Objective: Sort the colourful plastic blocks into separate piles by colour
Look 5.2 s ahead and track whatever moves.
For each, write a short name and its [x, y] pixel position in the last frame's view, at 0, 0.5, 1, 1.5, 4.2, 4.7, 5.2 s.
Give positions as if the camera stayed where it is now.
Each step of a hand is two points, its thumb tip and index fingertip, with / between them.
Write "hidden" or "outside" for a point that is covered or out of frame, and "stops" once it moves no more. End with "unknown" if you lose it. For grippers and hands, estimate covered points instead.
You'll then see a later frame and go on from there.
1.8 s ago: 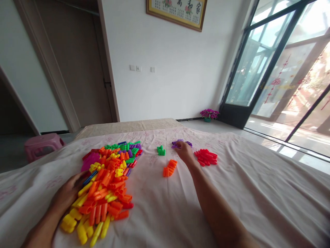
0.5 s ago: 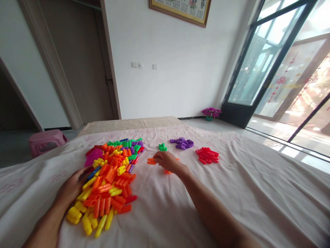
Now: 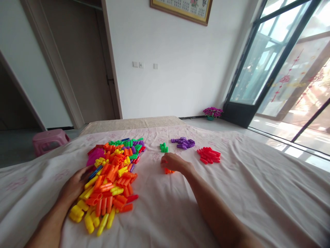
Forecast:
orange plastic block: [130, 177] [130, 177] [143, 162] hidden hidden hidden hidden
orange plastic block: hidden hidden hidden hidden [155, 162] [168, 159] [170, 160]
right hand: [165, 164]/[163, 166] [135, 181]/[132, 171] [148, 160]/[144, 157] [159, 160]/[155, 160] [156, 166]/[159, 162] [166, 162]/[167, 153] [169, 164]/[168, 162]

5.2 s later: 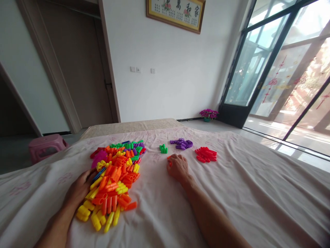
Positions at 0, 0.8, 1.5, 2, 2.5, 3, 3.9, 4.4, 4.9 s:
purple plastic block: hidden hidden hidden [142, 149] [145, 149] [172, 141] hidden hidden hidden
green plastic block: hidden [136, 158] [136, 158] [136, 158] [136, 158] [136, 158] [146, 155] [156, 153] [163, 151]
right hand: [169, 163]/[167, 162] [162, 155]/[160, 153] [146, 148]/[145, 146] [153, 148]/[150, 143] [146, 151]/[144, 149] [175, 141]/[173, 139] [150, 156]/[149, 155] [149, 152]/[147, 149] [145, 148]/[144, 147]

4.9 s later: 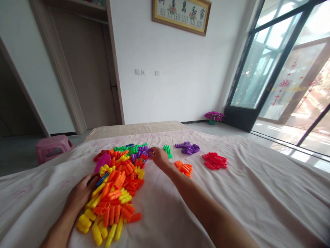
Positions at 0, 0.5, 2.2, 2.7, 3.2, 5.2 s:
purple plastic block: [150, 152] [189, 143] hidden hidden hidden hidden
right hand: [150, 152]/[149, 151] [189, 144]/[188, 141] [179, 155]/[174, 150] [189, 156]/[184, 153] [181, 151]/[175, 147] [185, 147]/[181, 144]

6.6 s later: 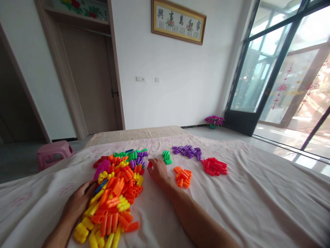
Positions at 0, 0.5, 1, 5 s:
red plastic block: [150, 165] [192, 156] hidden hidden
right hand: [150, 167]/[149, 160] [192, 157]/[191, 151] [172, 163]/[166, 159] [142, 188]/[135, 179]

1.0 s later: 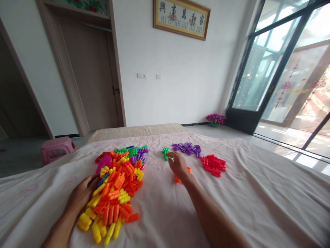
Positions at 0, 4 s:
right hand: [172, 159]/[166, 155] [143, 182]/[135, 174]

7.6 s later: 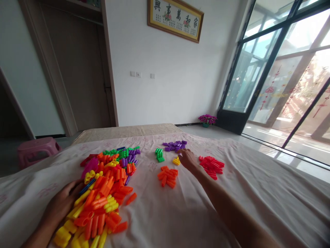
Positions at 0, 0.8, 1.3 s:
orange plastic block: hidden [141, 174] [166, 170]
right hand: [180, 155]/[177, 153] [143, 177]/[140, 174] [168, 164]/[166, 167]

